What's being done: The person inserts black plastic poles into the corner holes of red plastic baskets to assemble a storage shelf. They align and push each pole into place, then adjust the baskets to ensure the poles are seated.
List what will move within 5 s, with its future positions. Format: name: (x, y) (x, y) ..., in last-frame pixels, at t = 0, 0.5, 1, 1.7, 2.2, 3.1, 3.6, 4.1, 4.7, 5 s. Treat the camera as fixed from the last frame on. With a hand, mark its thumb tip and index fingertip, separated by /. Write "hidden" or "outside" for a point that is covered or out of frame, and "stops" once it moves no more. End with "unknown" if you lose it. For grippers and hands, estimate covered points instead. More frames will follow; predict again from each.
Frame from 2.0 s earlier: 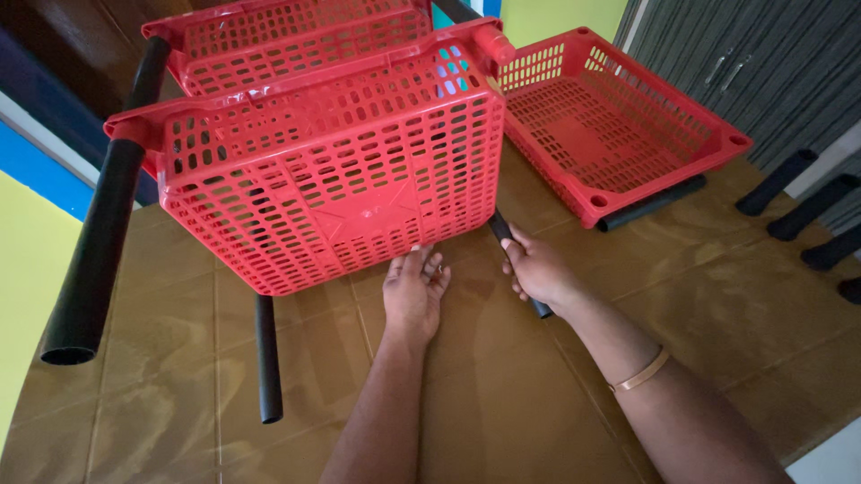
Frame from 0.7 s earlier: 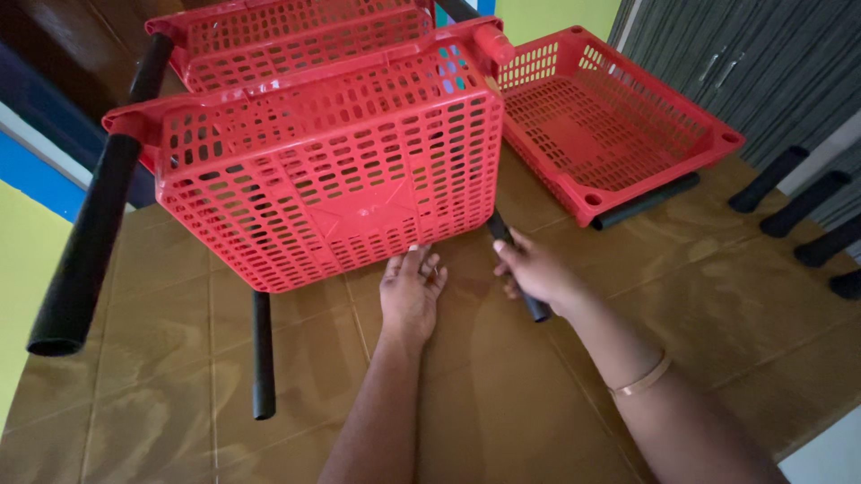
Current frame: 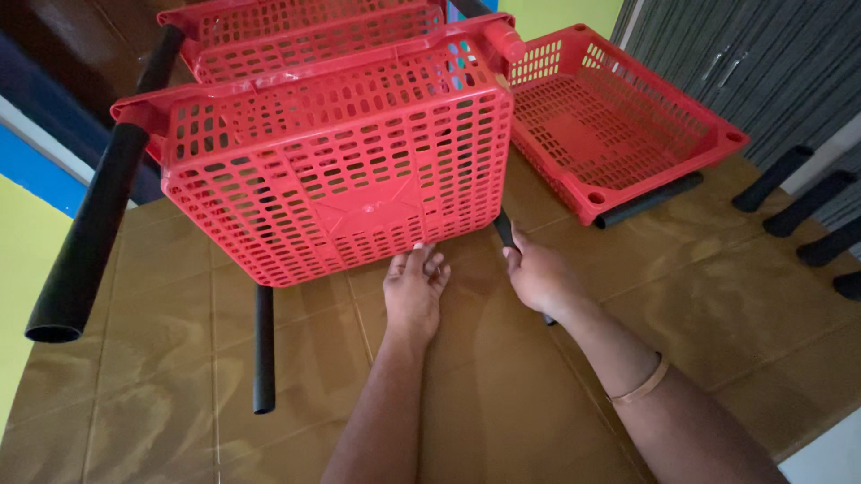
black plastic pole: (523, 266) (520, 266) (519, 267) (558, 258) (606, 307) (654, 234) (670, 207) (661, 205) stops
right hand: (505, 246)/(510, 212) (507, 243)/(500, 231) (507, 245)/(499, 244) (546, 274)/(539, 245) (577, 307)/(580, 294) (659, 237)/(640, 234) (648, 231)/(681, 188) (629, 237)/(660, 200) (630, 239)/(661, 202) (630, 239)/(674, 196)

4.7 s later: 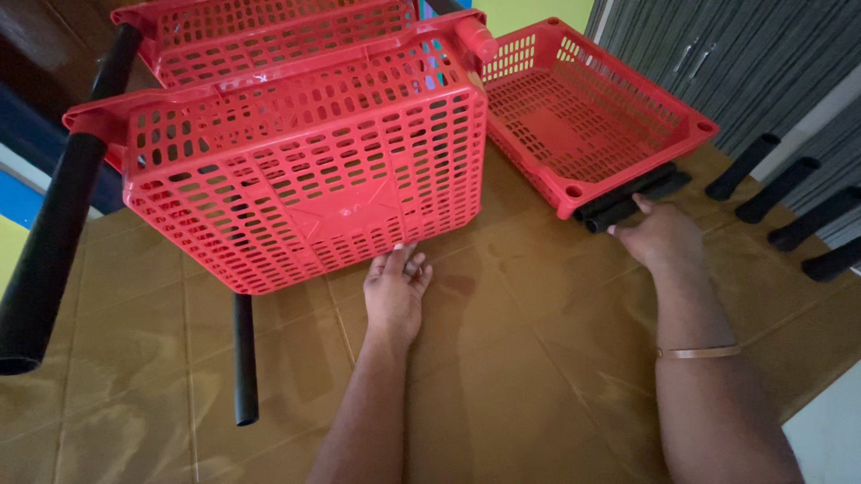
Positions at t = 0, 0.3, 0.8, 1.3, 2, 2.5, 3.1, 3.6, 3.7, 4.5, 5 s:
red plastic basket shelf with black poles: (304, 142) (305, 142) (322, 150) (337, 157) (335, 152) (339, 154) (343, 160) (345, 167) (350, 161) (301, 146) (330, 145)
black plastic pole: (245, 359) (245, 359) (245, 359) (245, 359) (245, 359) (247, 367) (267, 377) (341, 406) (358, 411) (420, 312) (442, 277)
left hand: (397, 246)/(398, 246) (399, 247)/(400, 245) (406, 251)/(408, 249) (429, 254)/(418, 266) (154, 259)/(170, 231) (185, 251)/(181, 227) (197, 259)/(211, 238) (273, 298)/(277, 279) (302, 309)/(298, 286) (365, 247)/(341, 223) (393, 259)/(383, 253)
right hand: (610, 232)/(639, 194) (611, 232)/(652, 187) (543, 214)/(561, 184) (484, 252)/(502, 203) (486, 251)/(499, 201) (483, 261)/(496, 203) (487, 259)/(500, 201) (483, 238)/(520, 204) (479, 241)/(510, 203) (463, 269)/(467, 251) (466, 290)/(467, 270)

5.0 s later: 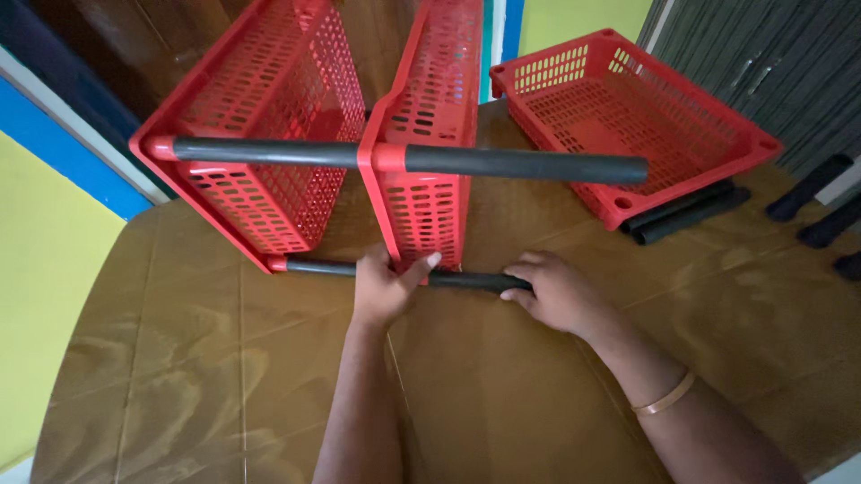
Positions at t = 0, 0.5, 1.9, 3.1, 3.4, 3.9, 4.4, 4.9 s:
black plastic pole: (484, 281) (497, 273) (498, 271) (506, 270) stops
left hand: (434, 259)/(424, 253) (441, 245)/(434, 245) (428, 246)/(418, 248) stops
right hand: (504, 297)/(505, 277) (502, 286)/(514, 263) (520, 284)/(522, 268) (544, 273)/(542, 263) (546, 271)/(545, 259) (540, 265)/(542, 246) (536, 271)/(535, 253) (531, 278)/(530, 252)

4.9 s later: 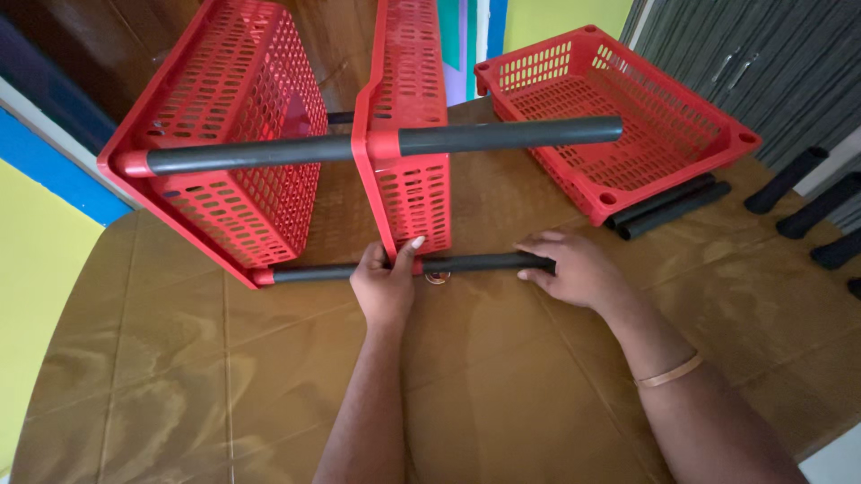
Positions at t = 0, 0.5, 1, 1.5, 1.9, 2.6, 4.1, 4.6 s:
left hand: (416, 240)/(404, 253) (415, 240)/(406, 249) (415, 240)/(403, 253) (414, 239)/(403, 249) (417, 239)/(404, 254) (425, 245)/(403, 260) (418, 268)/(406, 258) (419, 268)/(405, 258)
right hand: (522, 275)/(519, 249) (522, 271)/(511, 250) (520, 271)/(509, 242) (523, 266)/(509, 247) (519, 269)/(510, 240) (514, 267)/(505, 246) (521, 269)/(517, 234) (543, 256)/(540, 234)

